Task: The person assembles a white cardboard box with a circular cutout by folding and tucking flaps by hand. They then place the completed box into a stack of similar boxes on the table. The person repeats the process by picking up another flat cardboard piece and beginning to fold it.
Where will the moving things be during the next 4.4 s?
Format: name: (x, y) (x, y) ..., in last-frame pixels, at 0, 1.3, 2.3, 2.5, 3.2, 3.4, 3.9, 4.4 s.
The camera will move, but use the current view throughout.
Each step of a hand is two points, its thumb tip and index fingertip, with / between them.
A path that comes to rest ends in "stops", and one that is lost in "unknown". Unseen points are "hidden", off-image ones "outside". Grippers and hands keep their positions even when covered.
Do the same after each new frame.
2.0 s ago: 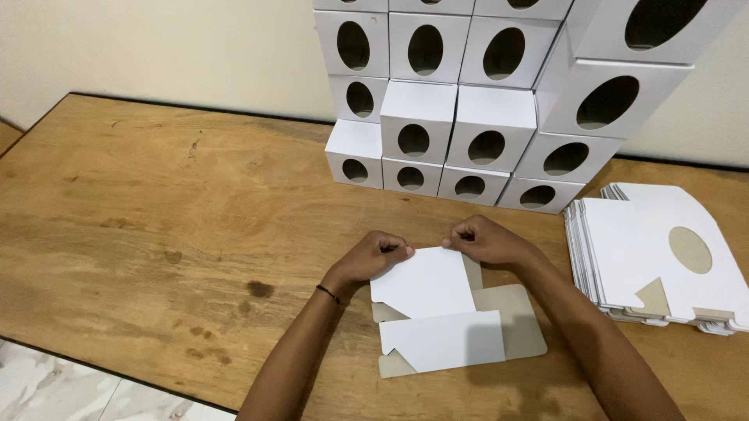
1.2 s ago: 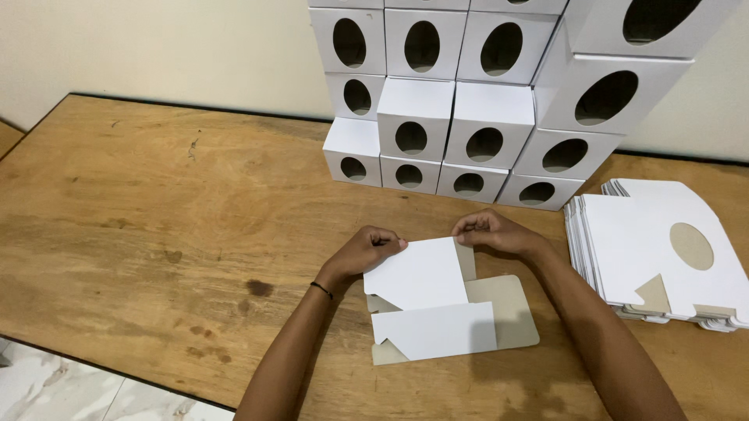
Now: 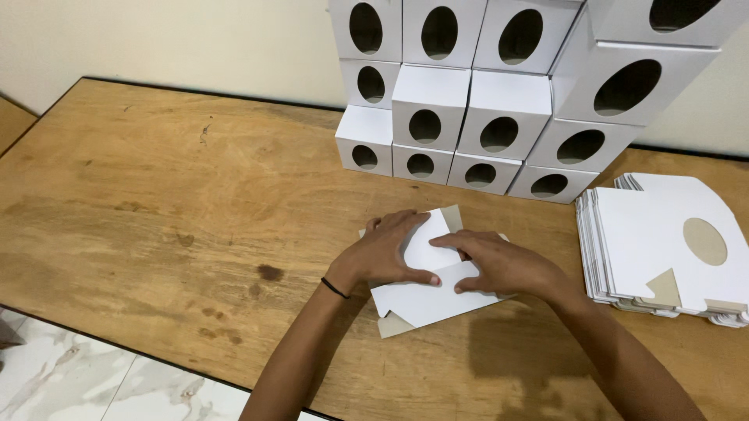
white cardboard box with oval cutout: (435, 269) (439, 225) (453, 208) (434, 203) (427, 196) (428, 191) (442, 195) (429, 192)
left hand: (441, 284)/(428, 216) (408, 232)/(421, 224) (437, 237)/(398, 165) (421, 217)/(403, 173) (386, 185)/(410, 182) (397, 188)/(428, 195) (401, 200)/(415, 200) (446, 230)/(445, 209)
right hand: (466, 287)/(440, 243) (471, 217)/(473, 186) (466, 219)/(495, 161) (458, 234)/(485, 169) (459, 251)/(467, 169) (471, 220)/(479, 175) (464, 232)/(468, 198) (460, 240)/(454, 205)

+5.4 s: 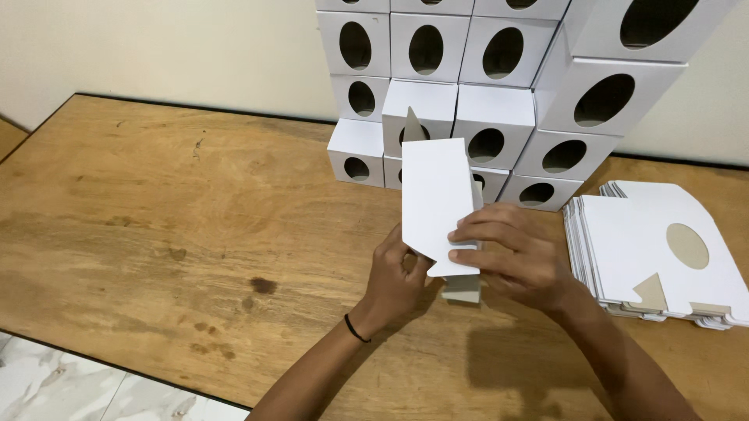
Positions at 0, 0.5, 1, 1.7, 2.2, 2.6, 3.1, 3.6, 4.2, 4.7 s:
white cardboard box with oval cutout: (440, 208) (415, 212) (432, 228) (458, 230) (445, 250) (445, 269) (436, 274) (437, 274) (446, 278) (448, 278)
left hand: (431, 247)/(431, 245) (386, 226)/(394, 249) (414, 225)/(432, 246) (417, 237)/(419, 217) (408, 232)/(412, 243) (427, 244)/(422, 257) (425, 240)/(418, 256) (423, 239)/(415, 260) (420, 240)/(407, 261) (424, 246)/(408, 266)
right hand: (463, 260)/(450, 261) (437, 328)/(432, 210) (452, 273)/(443, 204) (467, 254)/(481, 177) (454, 241)/(474, 181) (439, 247)/(438, 245) (434, 245)/(436, 250) (444, 238)/(443, 243) (457, 238)/(453, 243) (469, 244)/(464, 249)

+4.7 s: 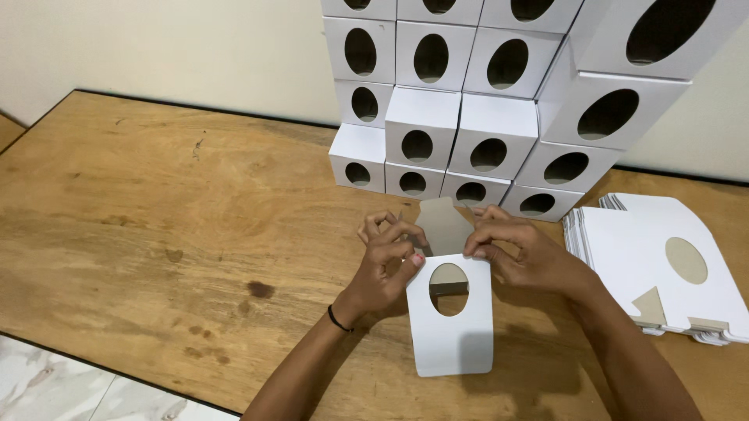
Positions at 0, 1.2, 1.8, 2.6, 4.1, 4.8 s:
white cardboard box with oval cutout: (449, 288) (459, 289) (457, 292) (458, 288) (443, 225) (429, 214)
left hand: (426, 255)/(408, 274) (429, 257)/(415, 280) (429, 258)/(416, 279) (438, 258)/(436, 268) (458, 290)/(409, 229) (434, 259)/(419, 226)
right hand: (470, 253)/(466, 259) (474, 260)/(466, 256) (465, 269)/(465, 265) (452, 262)/(458, 269) (470, 239)/(463, 242) (469, 240)/(464, 253)

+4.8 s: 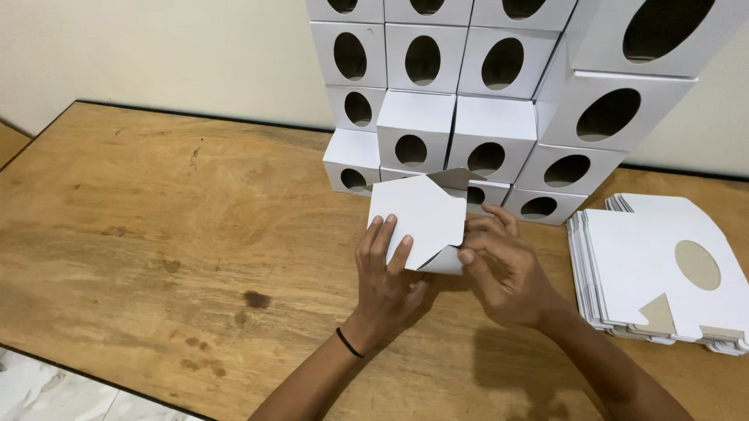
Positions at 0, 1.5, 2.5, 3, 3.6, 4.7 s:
white cardboard box with oval cutout: (421, 223) (421, 228) (427, 238) (416, 232) (413, 233) (406, 229)
left hand: (430, 268)/(410, 237) (428, 272)/(407, 250) (434, 281)/(413, 260) (434, 277)/(397, 253) (444, 290)/(389, 254) (441, 289)/(383, 250)
right hand: (462, 252)/(458, 264) (417, 284)/(427, 276) (416, 296)/(427, 295) (436, 279)/(431, 289) (418, 293)/(439, 287) (432, 279)/(433, 283)

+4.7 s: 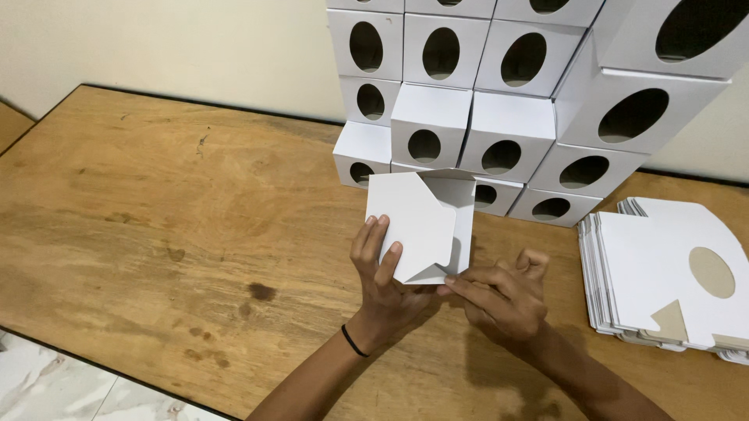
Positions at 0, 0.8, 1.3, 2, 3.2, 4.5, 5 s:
white cardboard box with oval cutout: (421, 226) (421, 223) (447, 229) (464, 242) (456, 250) (457, 242) (459, 242)
left hand: (455, 288)/(398, 246) (460, 287)/(395, 241) (458, 286)/(400, 263) (462, 301)/(435, 280) (465, 291)/(439, 256) (461, 281)/(431, 252) (472, 290)/(441, 246)
right hand: (445, 277)/(447, 281) (447, 272)/(448, 282) (463, 310)/(455, 254) (465, 328)/(459, 257) (454, 290)/(452, 256) (484, 237)/(478, 223) (492, 236)/(496, 191)

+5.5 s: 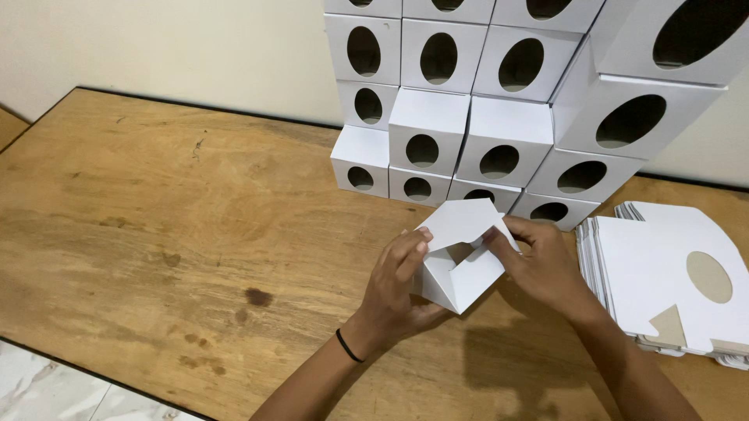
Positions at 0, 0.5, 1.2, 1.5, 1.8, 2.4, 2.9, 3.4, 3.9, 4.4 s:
white cardboard box with oval cutout: (462, 251) (468, 261) (466, 263) (464, 259) (457, 253) (454, 250) (450, 244) (449, 242) (446, 237) (452, 247)
left hand: (472, 304)/(430, 244) (470, 308)/(441, 261) (470, 306)/(440, 262) (470, 305)/(434, 259) (465, 301)/(426, 254) (464, 297)/(424, 255) (456, 290)/(417, 256) (453, 287)/(411, 254) (448, 281)/(413, 264) (444, 291)/(390, 239)
right hand: (486, 231)/(472, 231) (508, 225)/(487, 212) (511, 234)/(486, 221) (509, 231)/(488, 231) (511, 233)/(486, 237) (511, 236)/(486, 239) (505, 236)/(483, 232) (505, 237)/(483, 228) (505, 234)/(490, 225) (493, 274)/(490, 195)

